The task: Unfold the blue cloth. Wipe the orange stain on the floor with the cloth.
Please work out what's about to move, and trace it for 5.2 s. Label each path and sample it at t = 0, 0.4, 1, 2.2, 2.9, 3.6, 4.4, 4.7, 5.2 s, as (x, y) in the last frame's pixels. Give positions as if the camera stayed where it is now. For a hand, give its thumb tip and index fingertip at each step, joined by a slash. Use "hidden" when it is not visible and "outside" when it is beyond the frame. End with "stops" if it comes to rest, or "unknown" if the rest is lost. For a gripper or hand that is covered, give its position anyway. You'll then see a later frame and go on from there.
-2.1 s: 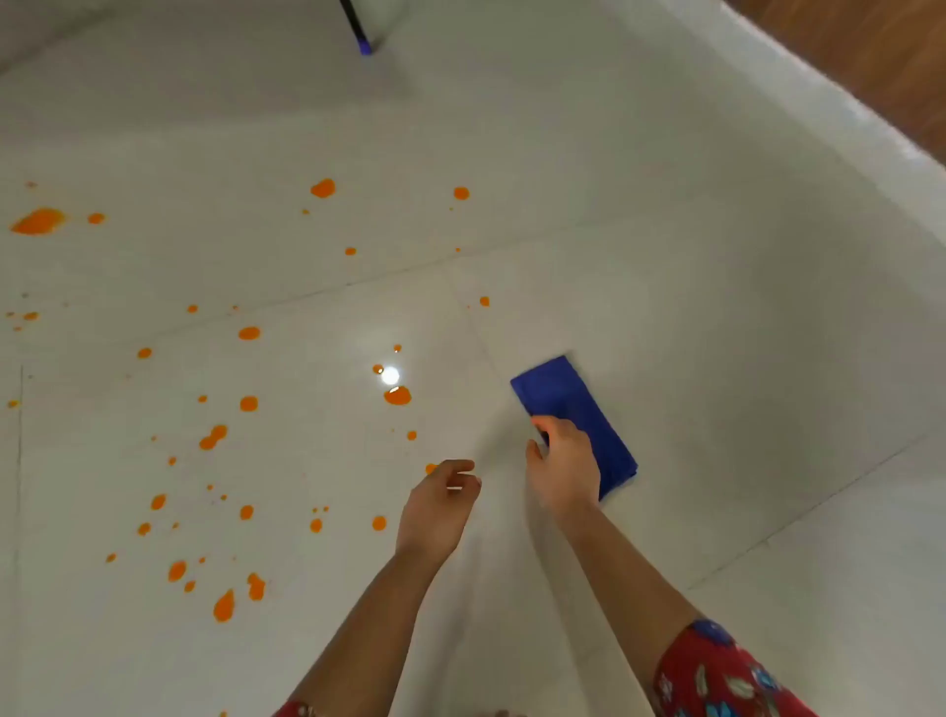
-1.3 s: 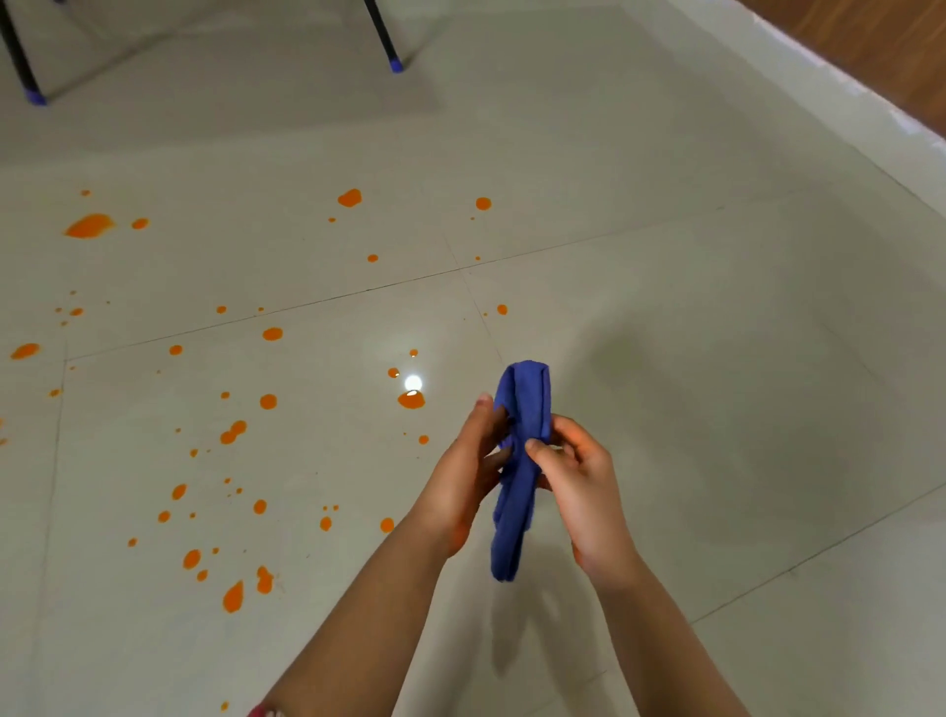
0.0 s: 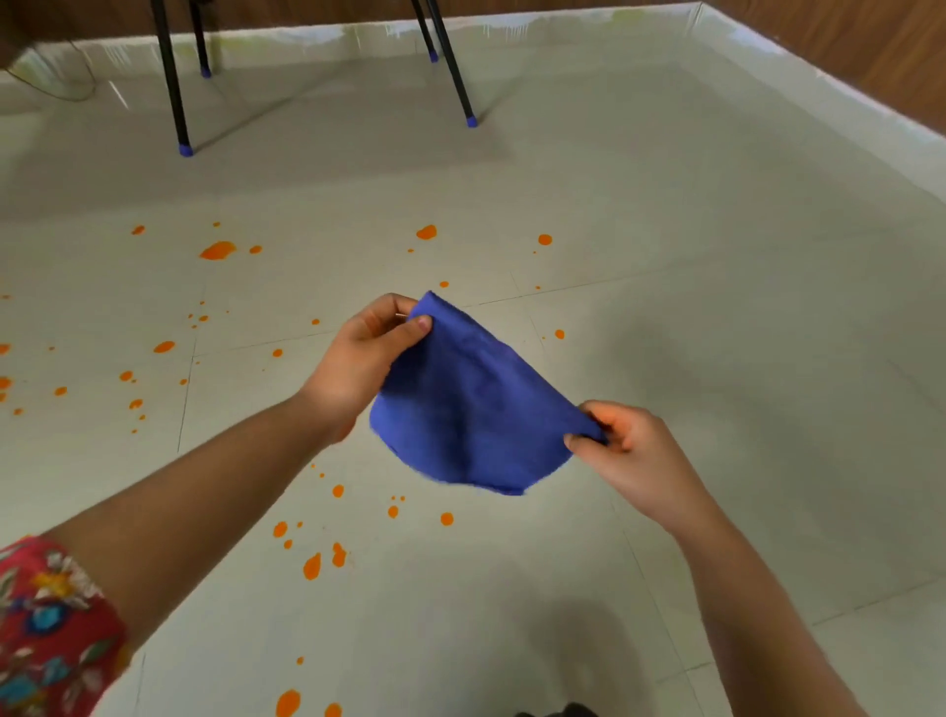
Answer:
blue cloth: (473, 404) (519, 463) (521, 592) (391, 678) (317, 601) (334, 649) (292, 588) (197, 640) (162, 640)
left hand: (430, 317)/(436, 325) (427, 411)/(438, 403) (404, 615)/(431, 587) outside/(183, 690) outside/(167, 687) outside/(163, 654) (157, 715)/(97, 678) outside outside
right hand: (570, 440)/(580, 448) (578, 457)/(587, 445) (504, 625)/(502, 571) outside/(325, 707) (280, 635)/(253, 609) (296, 694)/(262, 666) (260, 639)/(233, 607) (156, 689)/(128, 662) (112, 684)/(93, 648)

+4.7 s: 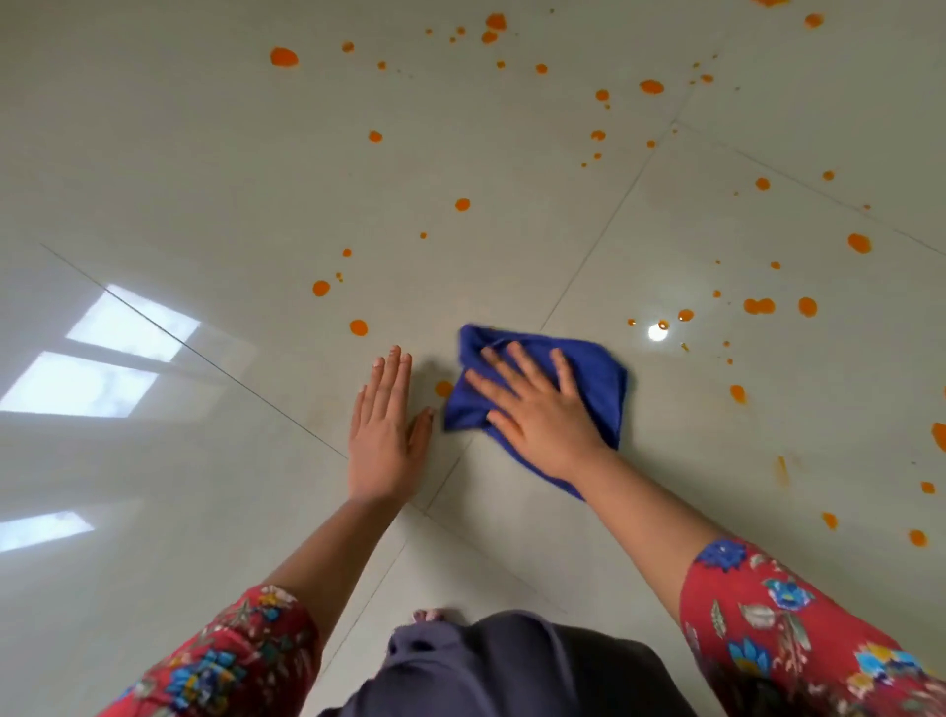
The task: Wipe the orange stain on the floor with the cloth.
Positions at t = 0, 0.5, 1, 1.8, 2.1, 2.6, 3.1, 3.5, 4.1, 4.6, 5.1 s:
blue cloth: (540, 402) (519, 378) (508, 374) (423, 322) (377, 321) (393, 274) (477, 255) (502, 242) (397, 232) (397, 206) (412, 194)
left hand: (426, 408)/(403, 357) (357, 388)/(334, 351) (345, 387)/(315, 353) (288, 345)/(261, 311) (298, 346)/(277, 310) (294, 354)/(273, 308) (328, 250)/(306, 214) stops
right hand: (496, 410)/(483, 368) (471, 377)/(468, 335) (458, 366)/(467, 324) (379, 322)/(374, 282) (340, 341)/(318, 311) (356, 285)/(344, 253) (435, 253)/(438, 219) (462, 237)/(473, 202) (356, 246)/(340, 216) (356, 216)/(344, 184) (374, 203)/(364, 175)

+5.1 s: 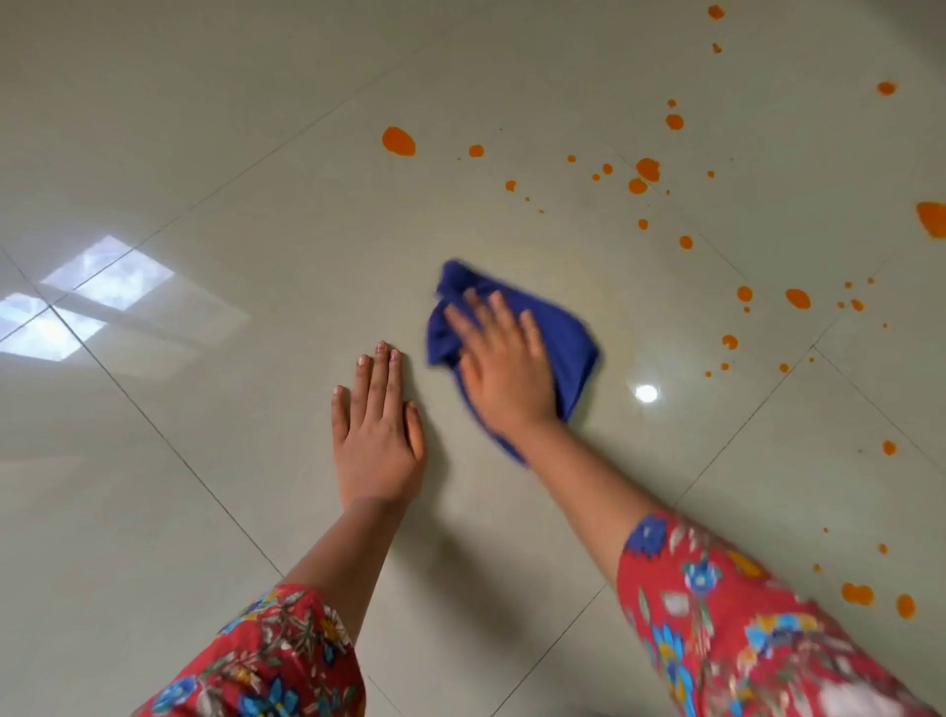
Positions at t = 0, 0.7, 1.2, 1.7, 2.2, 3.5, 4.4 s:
blue cloth: (511, 355) (618, 459) (670, 553) (701, 605) (789, 667) (847, 655) outside
left hand: (404, 407)/(388, 355) (427, 422)/(426, 372) (423, 418)/(422, 365) (624, 513)/(622, 443) (650, 548)/(630, 477) (707, 582)/(709, 518) (795, 653)/(805, 579)
right hand: (467, 357)/(460, 312) (571, 433)/(593, 389) (610, 543)/(620, 480) (653, 587)/(667, 532) (747, 627)/(758, 585) (814, 615)/(823, 575) outside

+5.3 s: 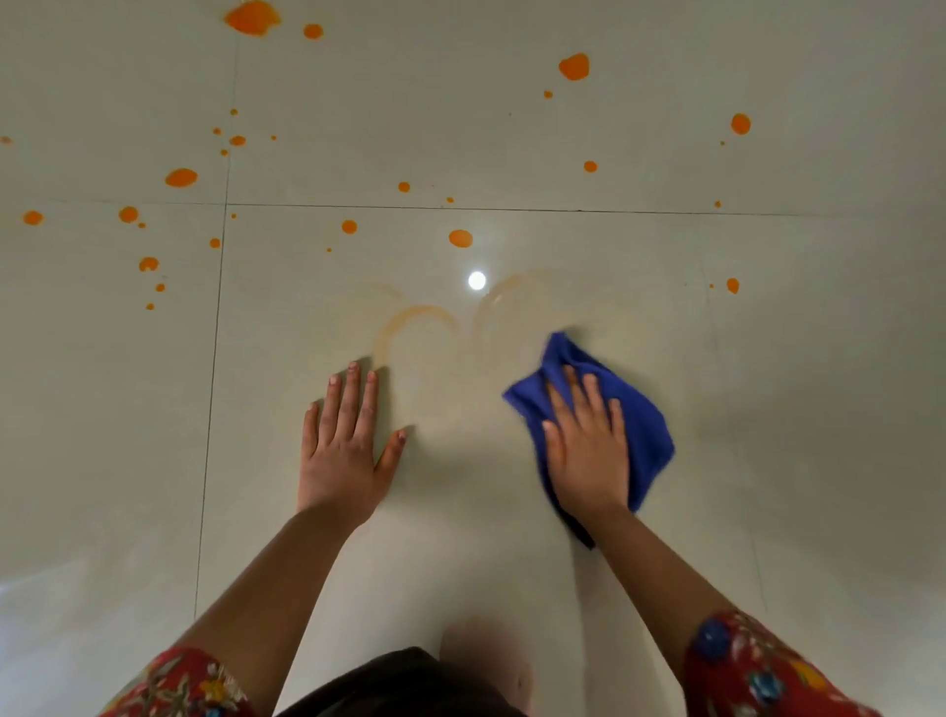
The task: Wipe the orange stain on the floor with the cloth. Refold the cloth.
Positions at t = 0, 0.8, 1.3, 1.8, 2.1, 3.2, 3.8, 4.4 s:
blue cloth: (591, 433) (450, 430) (416, 414) (423, 417) (439, 426) (428, 371) (458, 433) (445, 429)
left hand: (397, 431)/(366, 375) (358, 374)/(387, 375) (322, 371)/(338, 368) (425, 366)/(418, 386) (391, 366)/(400, 388) (336, 312)/(349, 341) (381, 467)/(382, 457) (358, 383)/(350, 340)
right hand: (551, 422)/(556, 383) (457, 392)/(435, 417) (487, 362)/(458, 369) (434, 398)/(424, 382) (457, 389)/(474, 398) (523, 333)/(532, 302) (518, 458)/(517, 452) (446, 480)/(432, 418)

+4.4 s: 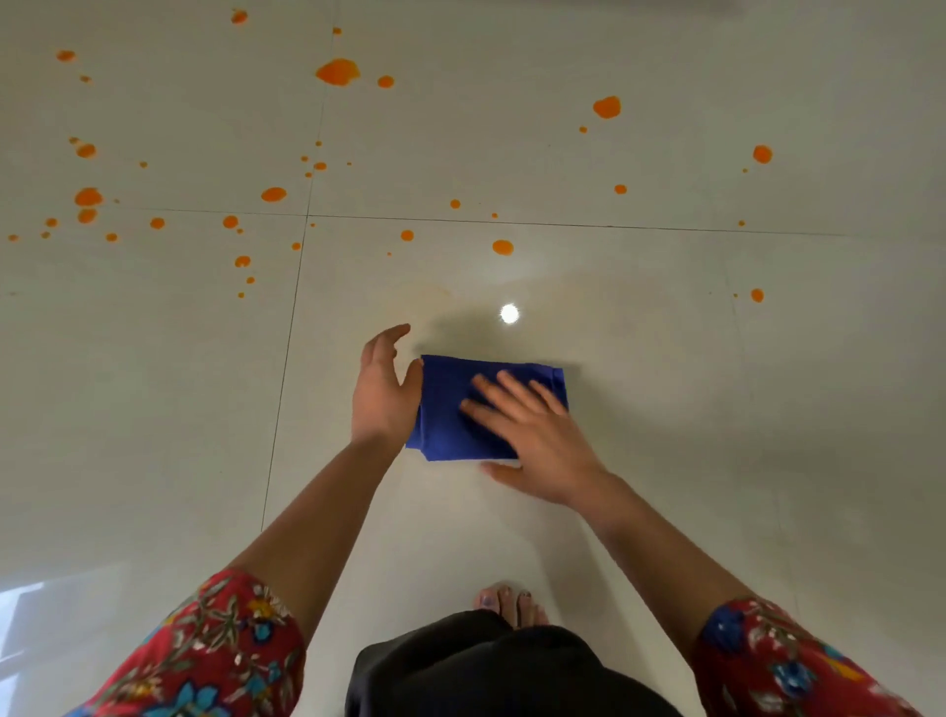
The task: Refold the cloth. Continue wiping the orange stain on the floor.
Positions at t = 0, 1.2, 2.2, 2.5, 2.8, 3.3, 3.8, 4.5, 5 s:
blue cloth: (485, 408) (779, 382) (711, 298) (768, 330) (720, 345) (694, 307) (676, 359) (628, 309) (528, 338)
left hand: (412, 361)/(407, 324) (594, 341)/(604, 275) (598, 338)/(605, 271) (599, 339)/(605, 273) (599, 341)/(605, 274) (598, 340)/(603, 273) (596, 336)/(602, 259) (389, 323)/(384, 287) (382, 323)/(381, 287)
right hand: (485, 454)/(473, 398) (758, 357)/(799, 345) (690, 283)/(708, 256) (736, 308)/(769, 295) (694, 331)/(709, 303) (668, 294)/(676, 263) (645, 344)/(660, 309) (597, 297)/(611, 267) (500, 335)/(494, 296)

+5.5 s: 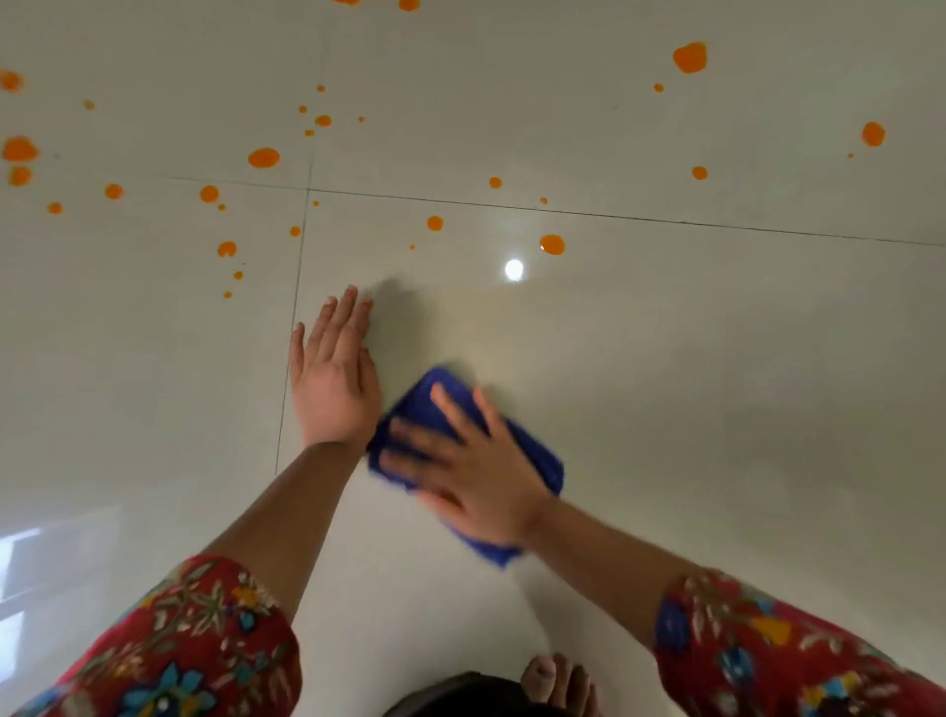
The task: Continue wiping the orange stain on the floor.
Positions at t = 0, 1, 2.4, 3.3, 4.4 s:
blue cloth: (466, 466) (509, 399) (452, 292) (424, 294) (52, 380)
left hand: (356, 352)/(362, 301) (309, 399)/(276, 341) (392, 376)/(345, 309) (360, 384)/(330, 316) outside
right hand: (418, 482)/(390, 443) (467, 394)/(454, 348) (410, 294)/(391, 253) (373, 287)/(363, 244) outside

